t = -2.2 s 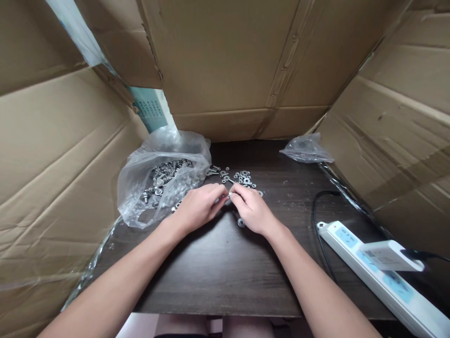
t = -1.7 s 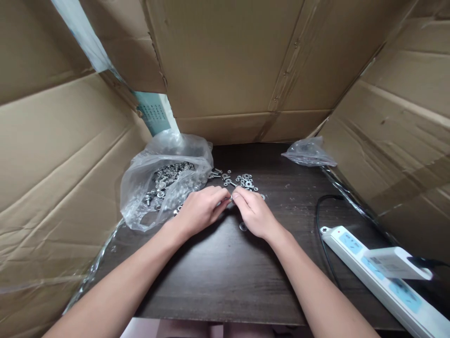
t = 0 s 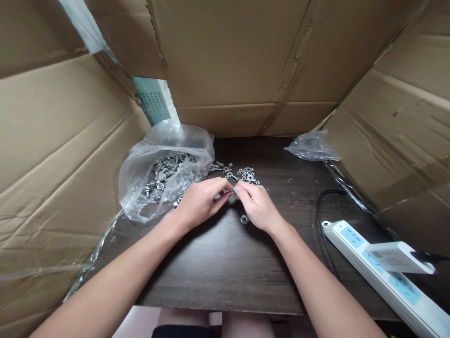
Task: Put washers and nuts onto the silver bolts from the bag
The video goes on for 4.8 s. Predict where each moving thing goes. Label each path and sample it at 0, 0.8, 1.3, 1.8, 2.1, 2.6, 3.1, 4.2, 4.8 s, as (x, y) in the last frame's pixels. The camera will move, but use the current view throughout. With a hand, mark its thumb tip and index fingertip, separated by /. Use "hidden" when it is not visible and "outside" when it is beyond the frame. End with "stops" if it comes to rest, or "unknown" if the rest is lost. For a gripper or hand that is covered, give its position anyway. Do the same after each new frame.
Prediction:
right hand: (236, 186)/(243, 201) (237, 186)/(237, 195) (237, 187)/(237, 192) (238, 188)/(239, 196) (238, 186)/(242, 200) (236, 186)/(237, 194) (235, 186)/(240, 199) (238, 190)/(238, 195) (239, 187)/(241, 200)

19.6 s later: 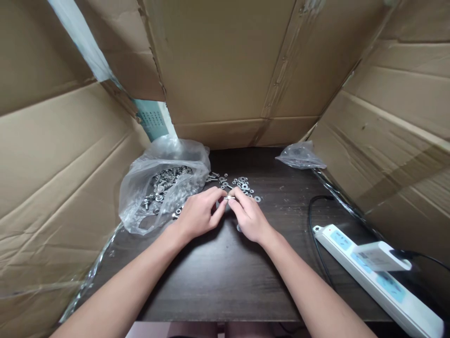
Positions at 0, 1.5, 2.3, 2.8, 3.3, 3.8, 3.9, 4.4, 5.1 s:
right hand: (231, 198)/(232, 204) (231, 196)/(238, 209) (231, 196)/(239, 210) (231, 200)/(233, 206) (230, 198)/(239, 211) (231, 200)/(233, 206) (231, 198)/(235, 207) stops

